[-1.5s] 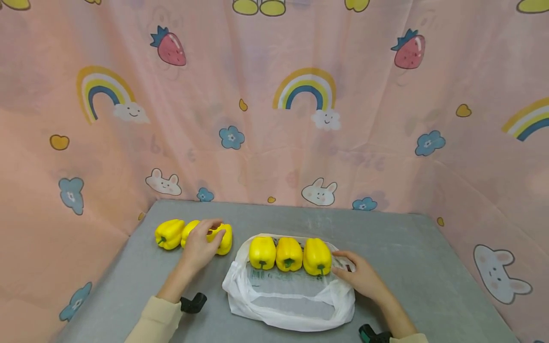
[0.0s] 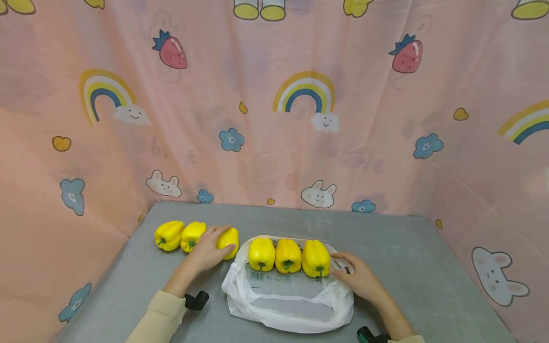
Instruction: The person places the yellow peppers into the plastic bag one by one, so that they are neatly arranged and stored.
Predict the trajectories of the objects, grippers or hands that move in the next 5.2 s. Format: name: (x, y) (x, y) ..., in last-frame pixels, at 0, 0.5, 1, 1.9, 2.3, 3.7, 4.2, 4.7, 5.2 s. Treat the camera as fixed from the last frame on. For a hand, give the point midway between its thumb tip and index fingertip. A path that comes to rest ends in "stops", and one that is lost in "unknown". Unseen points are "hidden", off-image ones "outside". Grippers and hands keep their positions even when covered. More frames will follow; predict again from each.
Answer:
yellow bell pepper: (226, 242) (226, 242) (227, 237) (233, 232) (242, 233) (276, 253) (285, 262) (292, 272) (301, 285)
left hand: (241, 235) (241, 234) (242, 230) (248, 226) (257, 227) (291, 246) (299, 255) (308, 265) (317, 276)

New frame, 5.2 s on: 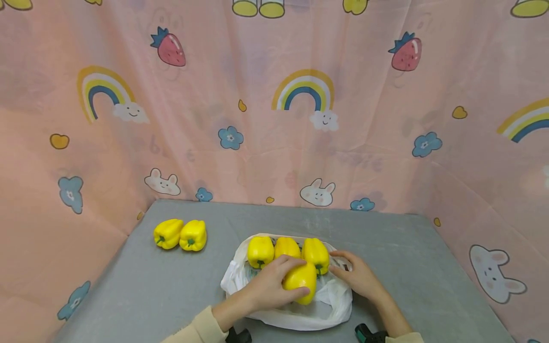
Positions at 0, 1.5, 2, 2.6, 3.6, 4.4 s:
yellow bell pepper: (300, 283) (316, 294) stops
left hand: (315, 274) (325, 279) (326, 281) (317, 282) (289, 266) (259, 241)

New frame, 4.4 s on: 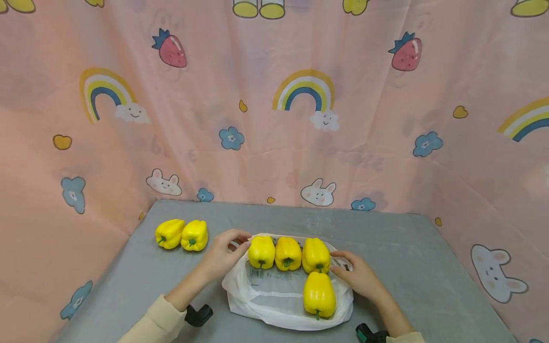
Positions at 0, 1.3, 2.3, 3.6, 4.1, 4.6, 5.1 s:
yellow bell pepper: (195, 235) (195, 235) (195, 236) (199, 238) (203, 237) (211, 237) (219, 236)
left hand: (260, 241) (211, 221) (205, 220) (212, 229) (216, 228) (224, 228) (233, 228)

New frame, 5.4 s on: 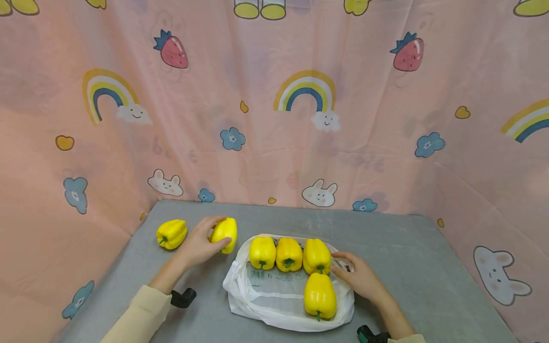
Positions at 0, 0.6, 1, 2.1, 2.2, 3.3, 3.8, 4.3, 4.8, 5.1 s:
yellow bell pepper: (224, 235) (230, 235) (235, 235) (253, 242) (255, 242) (270, 260) (274, 268) (279, 279) (281, 288) (282, 291)
left hand: (237, 228) (244, 227) (249, 228) (267, 236) (269, 237) (285, 253) (290, 261) (294, 271) (297, 278) (298, 280)

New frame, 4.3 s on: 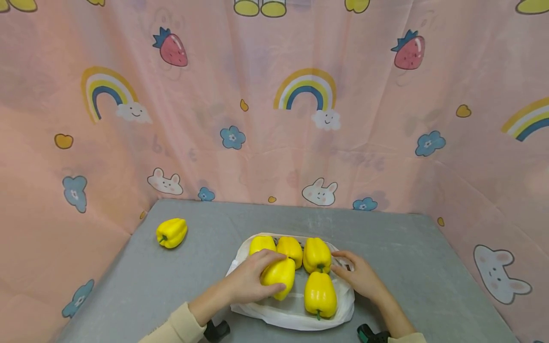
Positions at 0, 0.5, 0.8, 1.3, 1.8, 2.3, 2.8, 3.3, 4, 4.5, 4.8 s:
yellow bell pepper: (279, 278) (282, 287) (282, 289) (283, 289) (285, 290) stops
left hand: (295, 270) (297, 277) (298, 279) (298, 276) (299, 274) (300, 275) (299, 272) (292, 270) (275, 255) (255, 240) (243, 232)

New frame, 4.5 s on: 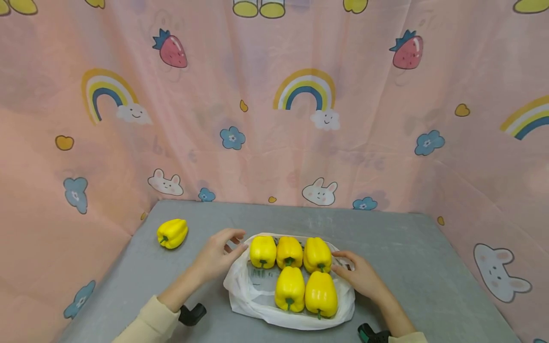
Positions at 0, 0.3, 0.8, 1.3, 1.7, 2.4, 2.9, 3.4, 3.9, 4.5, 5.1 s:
yellow bell pepper: (172, 233) (172, 233) (172, 233) (172, 233) (172, 233) (172, 233) (174, 233) (175, 233) (174, 235) (174, 235) (184, 234)
left hand: (255, 240) (243, 232) (224, 222) (205, 217) (194, 213) (178, 215) (179, 221) (183, 223) (186, 226) (187, 226) (197, 225)

